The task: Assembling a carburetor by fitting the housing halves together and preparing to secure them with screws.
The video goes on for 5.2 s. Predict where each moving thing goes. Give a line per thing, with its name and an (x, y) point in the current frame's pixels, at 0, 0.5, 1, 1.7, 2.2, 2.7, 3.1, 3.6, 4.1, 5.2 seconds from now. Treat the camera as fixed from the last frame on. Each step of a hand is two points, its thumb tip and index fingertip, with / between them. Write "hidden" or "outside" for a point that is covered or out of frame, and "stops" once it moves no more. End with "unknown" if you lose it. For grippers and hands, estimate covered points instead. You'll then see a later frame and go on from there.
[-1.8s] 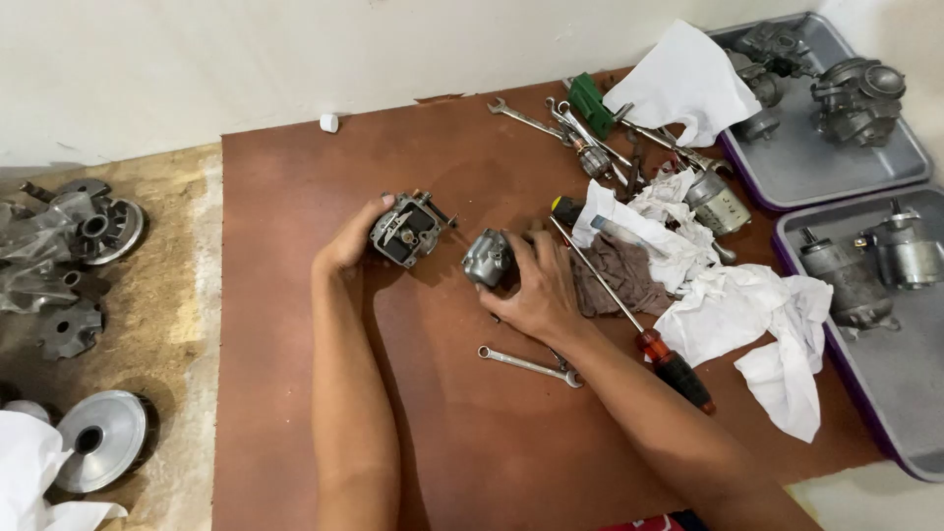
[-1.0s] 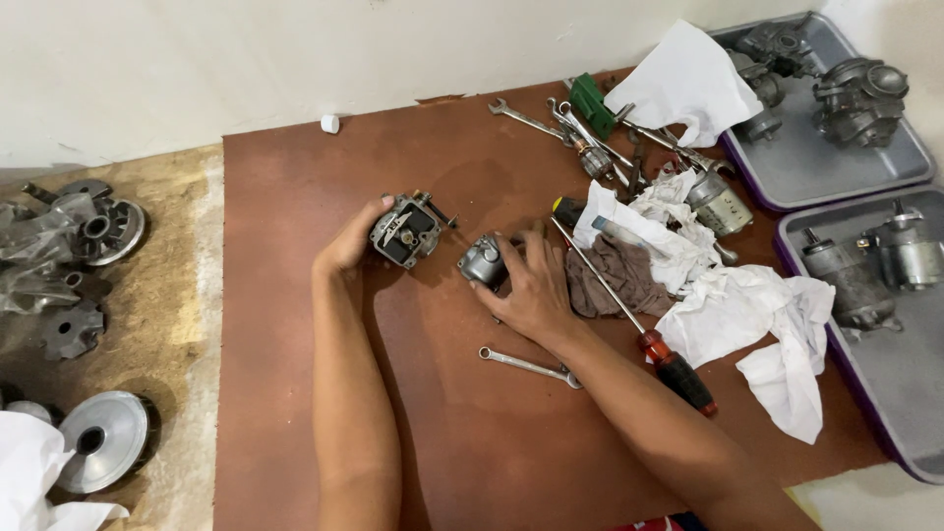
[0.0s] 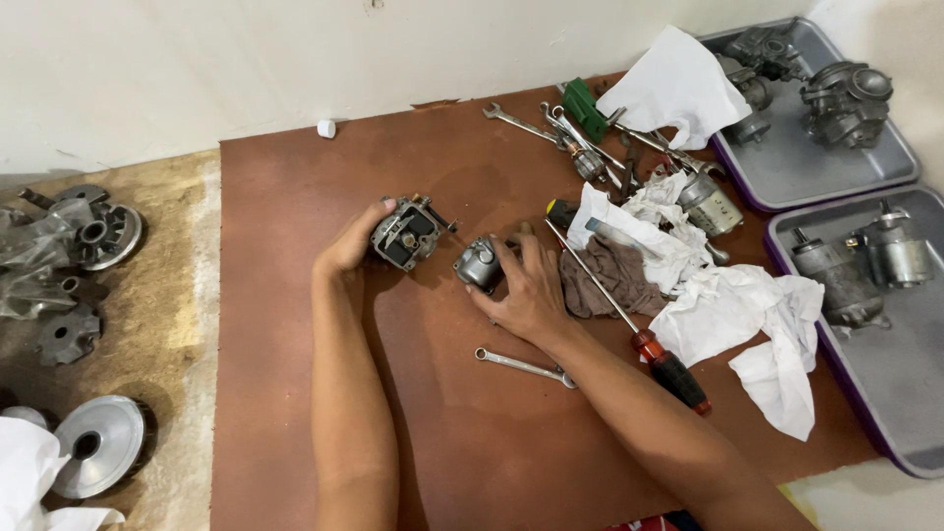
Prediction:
carburetor body with black floats: (407, 235) (405, 235) (408, 242) (411, 247) (424, 259) (435, 261) stops
gray metal carburetor float bowl: (479, 264) (482, 269) (489, 279) (491, 288) (497, 307) stops
left hand: (395, 192)/(398, 209) (393, 179)/(405, 209) (394, 185)/(409, 221) (405, 197)/(416, 227) (411, 212)/(426, 244) (423, 219)/(432, 252) stops
right hand: (471, 287)/(490, 237) (473, 289)/(491, 243) (475, 296)/(492, 247) (474, 298)/(492, 249) (475, 302)/(490, 244) (472, 293)/(467, 261) (474, 290)/(464, 256) (476, 289)/(464, 258) (477, 288)/(460, 259) (459, 317)/(444, 291)

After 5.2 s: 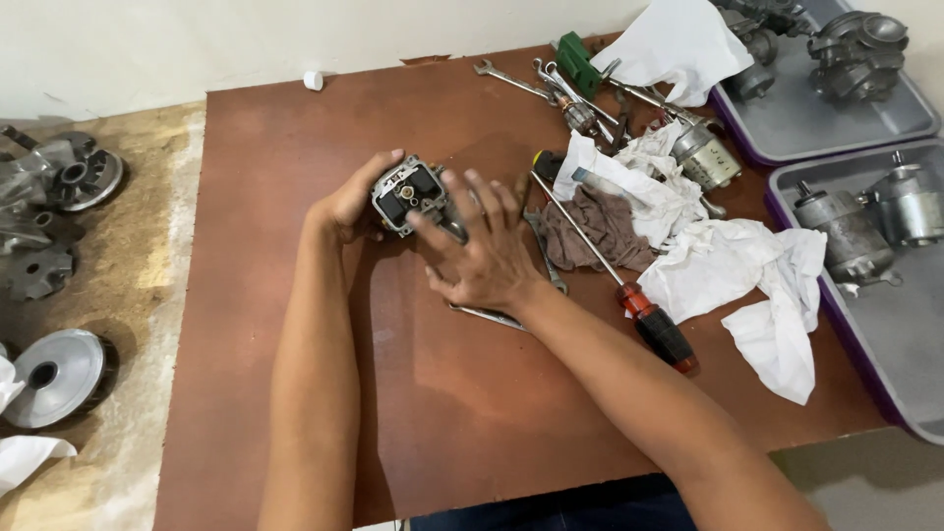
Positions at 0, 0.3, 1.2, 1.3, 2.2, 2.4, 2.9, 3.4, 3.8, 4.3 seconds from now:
left hand: (395, 144)/(409, 188) (392, 145)/(413, 185) (398, 143)/(412, 188) (396, 144)/(410, 188) (400, 153)/(406, 194) (400, 155)/(404, 196) (404, 156)/(406, 195) (406, 156)/(408, 192) (407, 158)/(410, 190) (412, 164)/(415, 182)
right hand: (431, 257)/(409, 213) (423, 264)/(399, 221) (465, 210)/(473, 155) (470, 206)/(475, 156) (477, 215)/(476, 172) (476, 215)/(474, 173) (475, 216)/(473, 174) (474, 215)/(472, 175) (469, 217)/(465, 178) (439, 212)/(450, 190)

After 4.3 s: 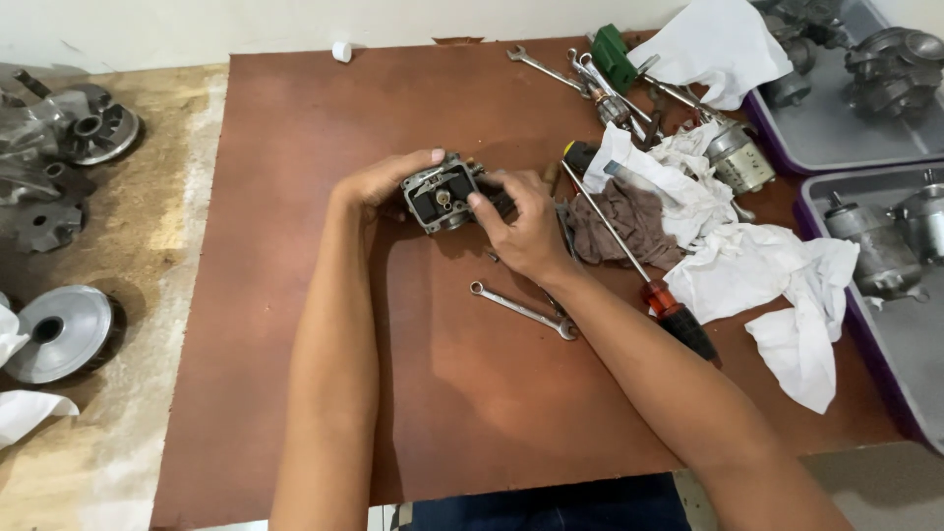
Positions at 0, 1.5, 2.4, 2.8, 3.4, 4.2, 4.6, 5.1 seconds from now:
carburetor body with black floats: (441, 196) (442, 188) (441, 179) stops
gray metal carburetor float bowl: (500, 202) (500, 202) (502, 193) (508, 194) (537, 174) (546, 170) (526, 179) (515, 186)
left hand: (446, 148)/(443, 167) (439, 137)/(438, 174) (434, 123)/(440, 169) (435, 123)/(441, 170) (433, 123)/(442, 169) (434, 127)/(441, 172) (436, 124)/(443, 169) (433, 118)/(441, 165)
right hand: (470, 199)/(482, 178) (543, 176)/(540, 162) (495, 217)/(514, 165) (503, 216)/(516, 167) (572, 150)/(557, 142) (588, 146)/(566, 143) (520, 189)/(544, 162) (597, 158)/(596, 146)

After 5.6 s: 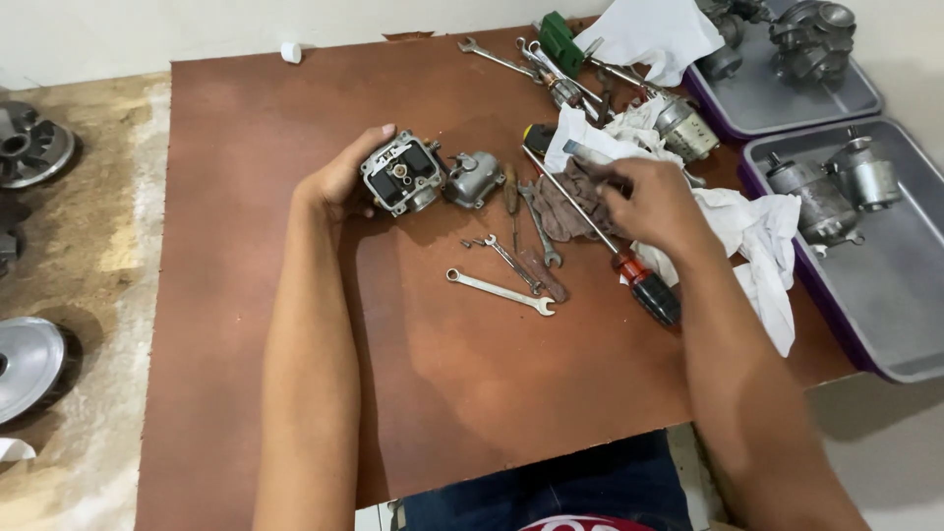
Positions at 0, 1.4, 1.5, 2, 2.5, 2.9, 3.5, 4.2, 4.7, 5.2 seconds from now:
carburetor body with black floats: (403, 174) (400, 173) (402, 179) (407, 189) stops
folded gray sandpaper strip: (590, 156) (585, 151) (586, 142) (533, 160) (492, 151) (443, 127) (444, 125) (450, 129) (455, 144) (465, 154)
left hand: (390, 123)/(404, 164) (385, 119)/(398, 157) (390, 123)/(398, 162) (396, 148)/(397, 157) (394, 143)/(399, 158) (395, 143)/(401, 159) (397, 143)/(404, 160) (399, 140)/(405, 159) (402, 144)/(406, 161) (407, 156)/(408, 166)
right hand: (603, 196)/(598, 182) (598, 160)/(596, 150) (597, 152)/(598, 143) (534, 166)/(528, 153) (471, 165)/(470, 152) (416, 150)/(425, 138) (425, 142)/(423, 147) (446, 142)/(439, 145) (438, 160)/(441, 151) (453, 172)/(455, 166)

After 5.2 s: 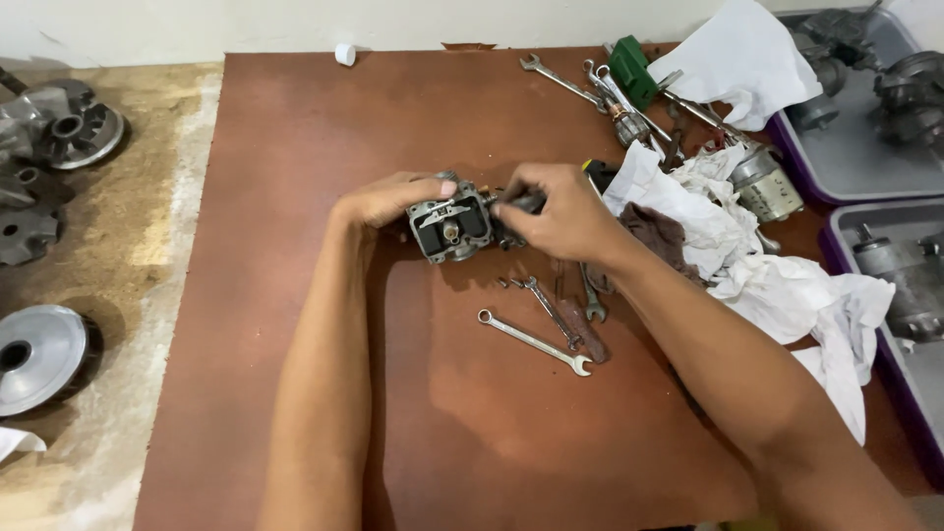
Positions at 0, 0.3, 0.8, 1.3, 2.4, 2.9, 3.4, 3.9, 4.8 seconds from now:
carburetor body with black floats: (450, 223) (449, 221) (450, 221) (447, 208) (452, 190) stops
folded gray sandpaper strip: (518, 205) (534, 203) (522, 210) (542, 175) (530, 205) (571, 169) (584, 173) (505, 211) (500, 222)
left hand: (454, 187)/(453, 192) (454, 183)/(455, 190) (452, 186)/(454, 189) (441, 155)/(442, 185) (446, 128)/(457, 186) (439, 131)/(457, 190) (444, 131)/(458, 188) (454, 132)/(461, 189) (454, 134)/(457, 193)
right hand: (501, 214)/(504, 208) (517, 220)/(513, 208) (502, 228)/(504, 216) (527, 180)/(523, 165) (511, 215)/(505, 207) (545, 168)/(547, 156) (562, 167)/(571, 155) (489, 216)/(483, 211) (483, 224)/(478, 217)

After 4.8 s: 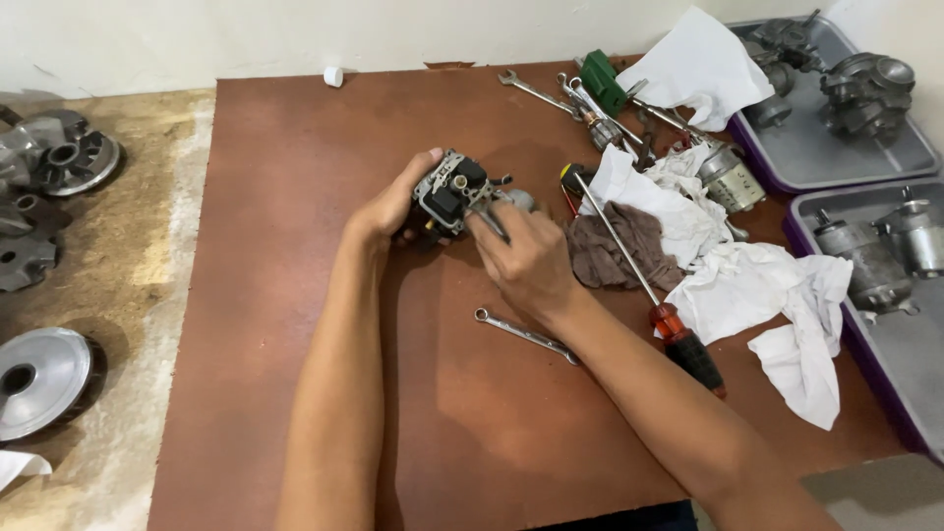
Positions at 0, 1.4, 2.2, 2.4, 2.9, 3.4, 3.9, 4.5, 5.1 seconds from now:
folded gray sandpaper strip: (491, 220) (499, 209) (498, 216) (495, 221) (498, 214) (497, 216) (496, 217) (502, 209) (512, 204)
right hand: (476, 222)/(470, 216) (488, 203)/(480, 198) (489, 209)/(481, 204) (484, 209)/(480, 208) (490, 210)/(478, 205) (485, 214)/(477, 215) (487, 221)/(468, 216) (498, 206)/(486, 206) (509, 202)/(500, 196)

